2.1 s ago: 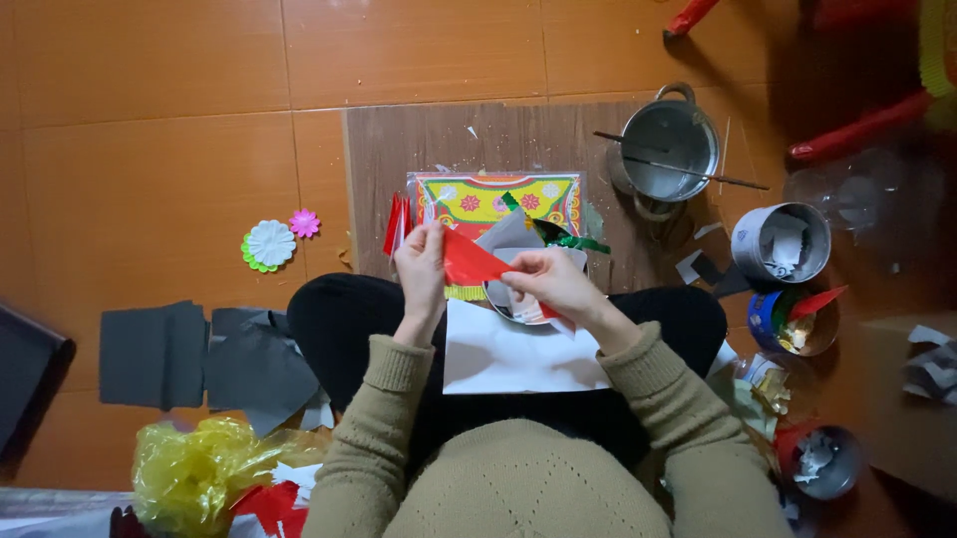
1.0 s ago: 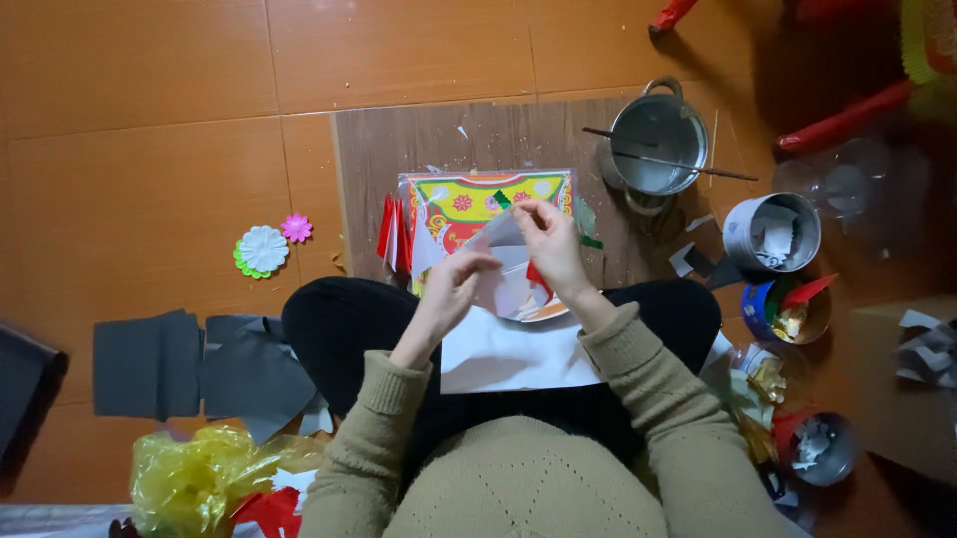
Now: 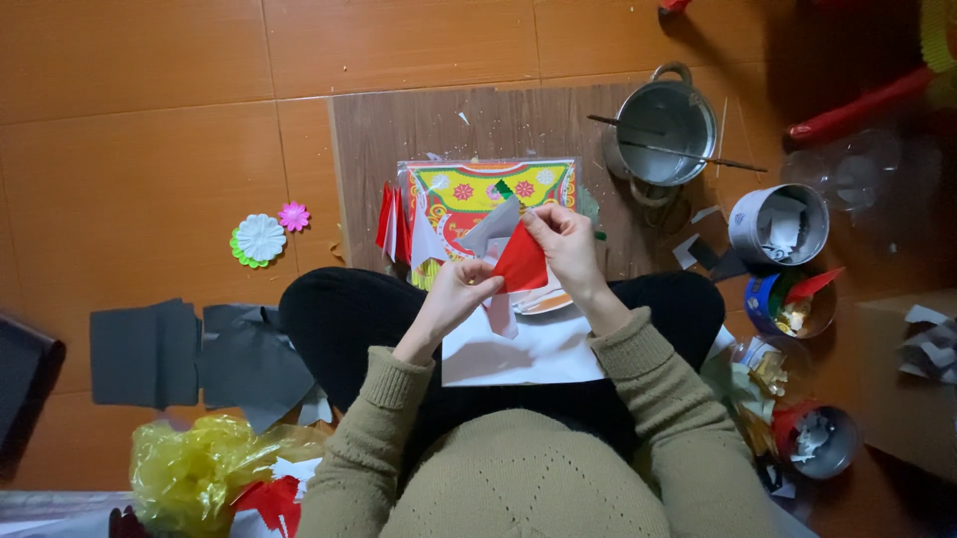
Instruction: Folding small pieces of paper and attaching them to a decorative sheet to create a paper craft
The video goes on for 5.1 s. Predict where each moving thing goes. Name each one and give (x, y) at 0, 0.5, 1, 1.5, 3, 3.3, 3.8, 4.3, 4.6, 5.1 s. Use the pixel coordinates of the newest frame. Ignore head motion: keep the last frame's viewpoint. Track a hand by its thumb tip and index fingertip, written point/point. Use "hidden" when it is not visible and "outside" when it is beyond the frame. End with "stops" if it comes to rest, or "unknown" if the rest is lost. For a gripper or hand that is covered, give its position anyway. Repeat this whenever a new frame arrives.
red paper piece with pale back: (516, 266) (518, 257) (510, 264) (492, 273) (493, 300) (471, 293) (369, 256) (378, 255) (374, 250) (367, 241)
folded red and white paper triangle: (392, 223) (392, 223) (392, 223) (392, 223) (392, 223) (392, 223) (392, 223) (392, 223) (381, 215) (362, 214)
folded red paper triangle: (384, 217) (384, 217) (384, 217) (384, 217) (384, 217) (384, 217) (384, 217) (384, 217) (372, 205) (349, 203)
folded pale paper triangle with red inside: (425, 238) (425, 238) (425, 238) (425, 238) (425, 238) (425, 238) (419, 232) (426, 216) (438, 216) (438, 216)
left hand: (508, 284)/(511, 283) (497, 270)/(499, 257) (481, 267)/(487, 259) (469, 264)/(474, 263) (502, 299)/(518, 289) (480, 292)/(497, 289) (366, 223)/(374, 224) (378, 231)/(388, 233) (369, 237)/(382, 240) (344, 232)/(355, 236)
right hand: (520, 214)/(520, 220) (544, 206)/(540, 209) (554, 229)/(542, 223) (525, 260)/(515, 266) (501, 270)/(498, 277) (517, 244)/(515, 243) (428, 254)/(429, 243) (431, 246)/(436, 210) (404, 258)/(397, 250) (409, 264)/(400, 246)

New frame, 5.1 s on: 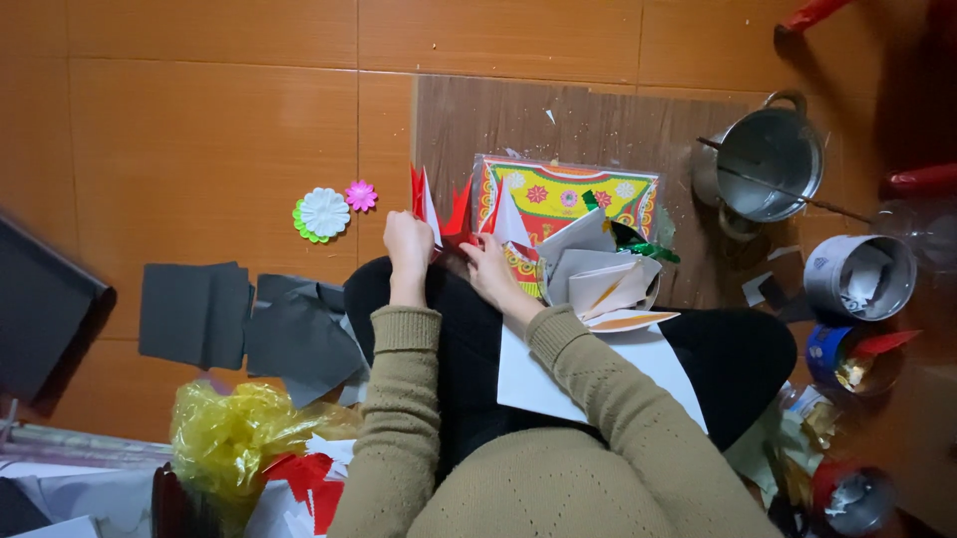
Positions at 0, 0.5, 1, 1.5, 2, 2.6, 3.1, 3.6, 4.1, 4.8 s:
red paper piece with pale back: (431, 235) (432, 233) (430, 243) (434, 245) (435, 247) (434, 246) (455, 234) (576, 346) (639, 412) (587, 315)
folded red paper triangle: (461, 212) (460, 208) (501, 184) (515, 196) stops
folded red and white paper triangle: (429, 206) (429, 206) (433, 204) (443, 202) (452, 211) (473, 212) stops
folded red paper triangle: (417, 193) (418, 192) (423, 191) (432, 187) (436, 193) (437, 198) (448, 201) stops
left hand: (410, 223)/(418, 227) (411, 225)/(418, 228) (414, 221)/(422, 224) (424, 221)/(434, 222) (427, 217)/(438, 220) (422, 212)/(429, 215) (453, 210)/(469, 205) (590, 350)/(575, 360) (637, 415)/(663, 413) (580, 315)/(608, 317)
right hand: (468, 263)/(461, 244) (460, 258)/(442, 237) (492, 238)/(494, 206) (483, 241)/(474, 222) (468, 255)/(465, 227) (487, 248)/(480, 231) (543, 358)/(536, 350) (639, 289)/(628, 282) (621, 260)/(622, 247) (628, 301)/(626, 307)

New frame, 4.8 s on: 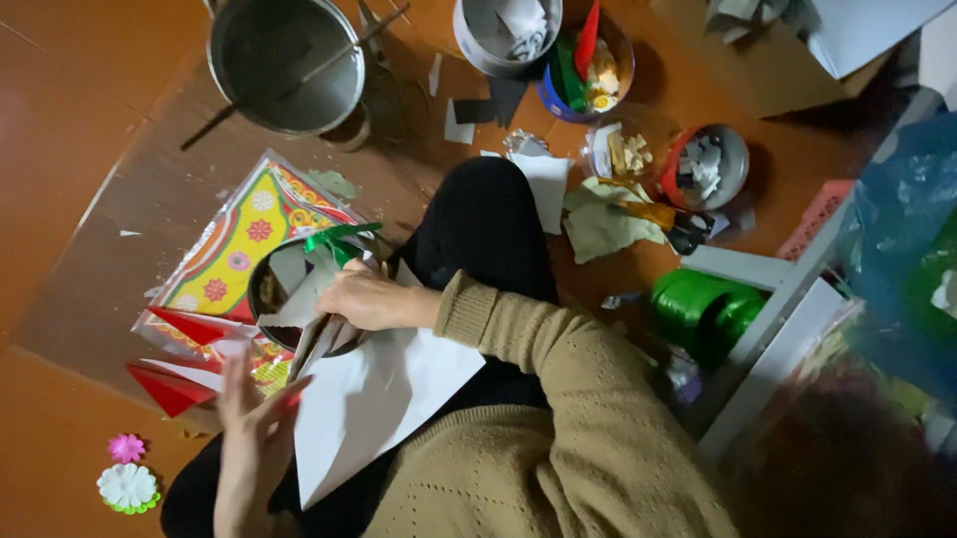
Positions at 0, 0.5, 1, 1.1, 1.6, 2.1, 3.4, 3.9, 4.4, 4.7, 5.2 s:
red paper piece with pale back: (292, 400) (380, 375) (400, 380) (396, 382) (340, 405) (332, 412) (339, 409) (365, 368) (296, 321) (368, 343) (349, 317)
stack of grey and white paper templates: (317, 314) (375, 327) (392, 333) (385, 338) (378, 340) (381, 345) (375, 348) (365, 318) (333, 303) (297, 298) (294, 293)
green foil strip: (338, 238) (362, 267) (350, 253) (343, 269) (363, 298) (361, 305) (306, 336) (285, 257) stops
left hand: (294, 401)/(309, 381) (369, 382)/(376, 382) (386, 397)/(391, 381) (385, 394)/(388, 384) (385, 399)/(394, 387) (395, 403)/(388, 396) (392, 398)/(392, 389) (361, 380)/(364, 377) (286, 324)/(289, 315) (349, 351)/(364, 348) (327, 316)/(331, 293)
right hand: (343, 311)/(344, 321) (392, 325)/(372, 337) (320, 304)/(308, 302) (337, 311)/(305, 296) (341, 333)/(347, 329) (342, 319)/(321, 322) (303, 323)/(276, 318) (389, 366)/(379, 363) (403, 397)/(396, 384) stops

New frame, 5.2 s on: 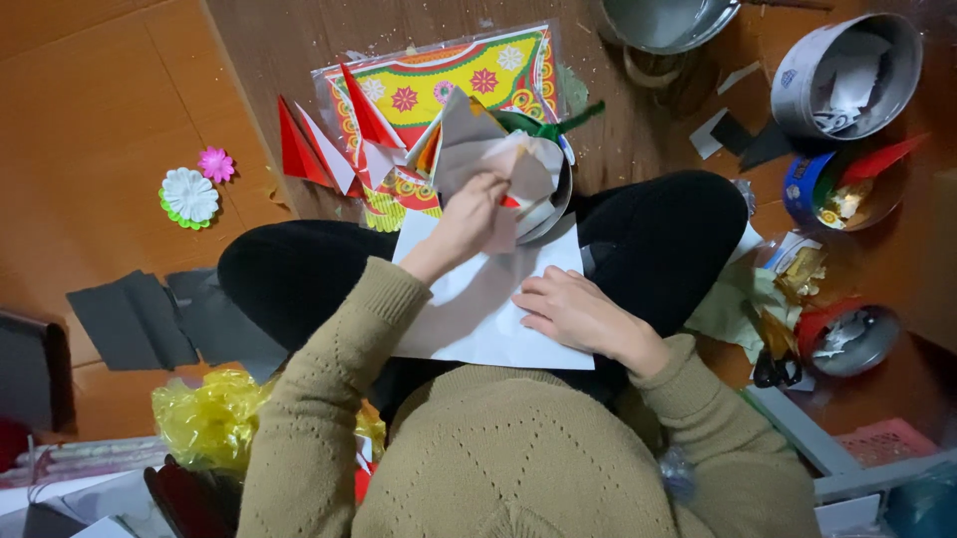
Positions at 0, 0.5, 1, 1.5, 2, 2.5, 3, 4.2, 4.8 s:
red paper piece with pale back: (504, 218) (453, 165) (498, 204) (510, 210) (507, 222) (520, 246) (533, 288) (531, 280) (411, 269)
round metal tin: (507, 179) (507, 179) (506, 177) (508, 178) (500, 180) (505, 173) (760, 174) (890, 418) hidden
stack of grey and white paper templates: (493, 164) (500, 170) (511, 176) (502, 177) (518, 189) (508, 175) (752, 187) (889, 417) hidden
green foil strip: (550, 126) (550, 126) (558, 130) (566, 154) (537, 156) (553, 133) hidden hidden hidden
left hand: (490, 203)/(506, 186) (450, 153)/(457, 144) (490, 199)/(487, 198) (501, 213)/(498, 211) (504, 230)/(505, 216) (514, 245)/(527, 226) (537, 297)/(538, 289) (536, 289)/(524, 289) (412, 252)/(431, 234)
right hand: (521, 325)/(521, 310) (528, 312)/(520, 301) (554, 98)/(565, 85) (495, 172)/(499, 175) (533, 150)/(545, 120) (554, 172)/(562, 131) (770, 229)/(761, 213) (833, 412)/(831, 381) outside

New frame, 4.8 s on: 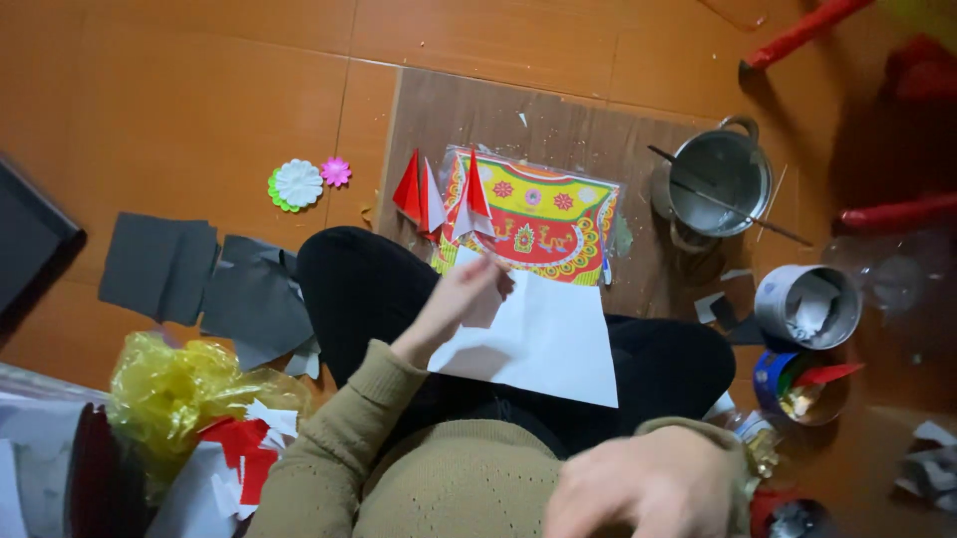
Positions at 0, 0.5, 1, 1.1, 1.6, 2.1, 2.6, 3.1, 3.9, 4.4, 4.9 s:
red paper piece with pale back: (484, 294) (475, 279) (497, 267) (498, 268) (488, 273) (502, 273) (507, 260) (501, 276) (515, 287) (516, 290) (523, 263)
left hand: (492, 281)/(512, 274) (474, 245)/(491, 246) (495, 251)/(499, 248) (496, 252)/(498, 252) (471, 244)/(469, 249) (506, 254)/(505, 254) (503, 250)/(504, 243) (513, 261)/(514, 255) (525, 282)/(526, 272) (525, 298)/(517, 286) (506, 269)/(492, 249)
right hand: (654, 536)/(561, 535) (503, 321)/(509, 290) (497, 271)/(502, 270) (499, 271)/(503, 273) (525, 266)/(525, 265) (521, 268)/(518, 255) (530, 265)/(535, 267) (523, 273)/(532, 256) (533, 262)/(538, 265) (539, 261)/(541, 263) (575, 252)/(577, 255)

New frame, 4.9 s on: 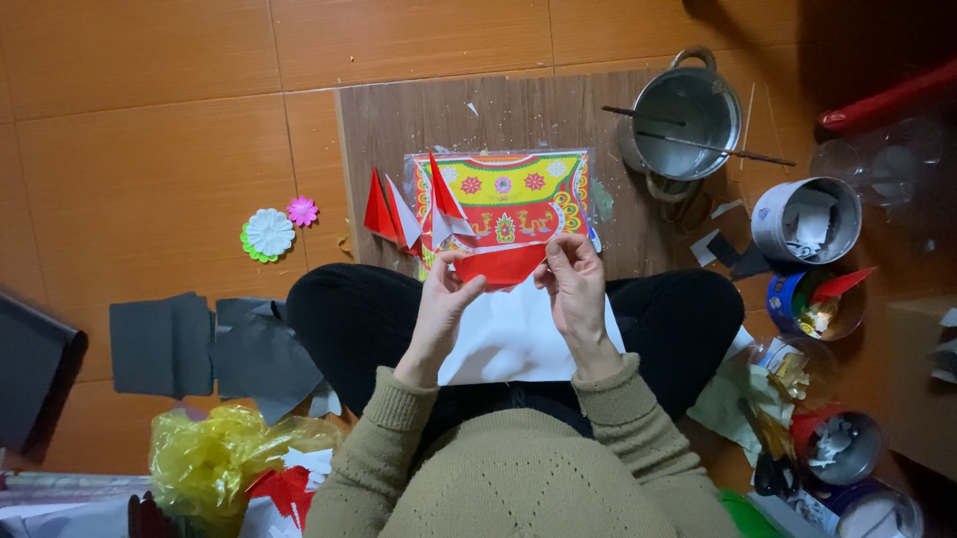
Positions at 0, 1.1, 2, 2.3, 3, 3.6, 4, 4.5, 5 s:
red paper piece with pale back: (501, 266) (501, 268) (500, 269) (496, 270) (490, 275) (492, 277) (489, 291) (497, 319) (496, 320)
left hand: (485, 276)/(468, 258) (506, 273)/(494, 251) (501, 269)/(493, 261) (493, 271)/(484, 270) (483, 272)/(476, 269) (486, 276)/(476, 274) (483, 287)/(478, 284) (479, 321)/(484, 313) (468, 333)/(480, 339)
right hand: (549, 243)/(552, 245) (559, 248)/(557, 251) (552, 249)/(554, 251) (549, 248)/(550, 252) (528, 262)/(534, 253) (532, 264)/(536, 256) (530, 292)/(530, 284) (549, 308)/(545, 300) (550, 308)/(539, 308)

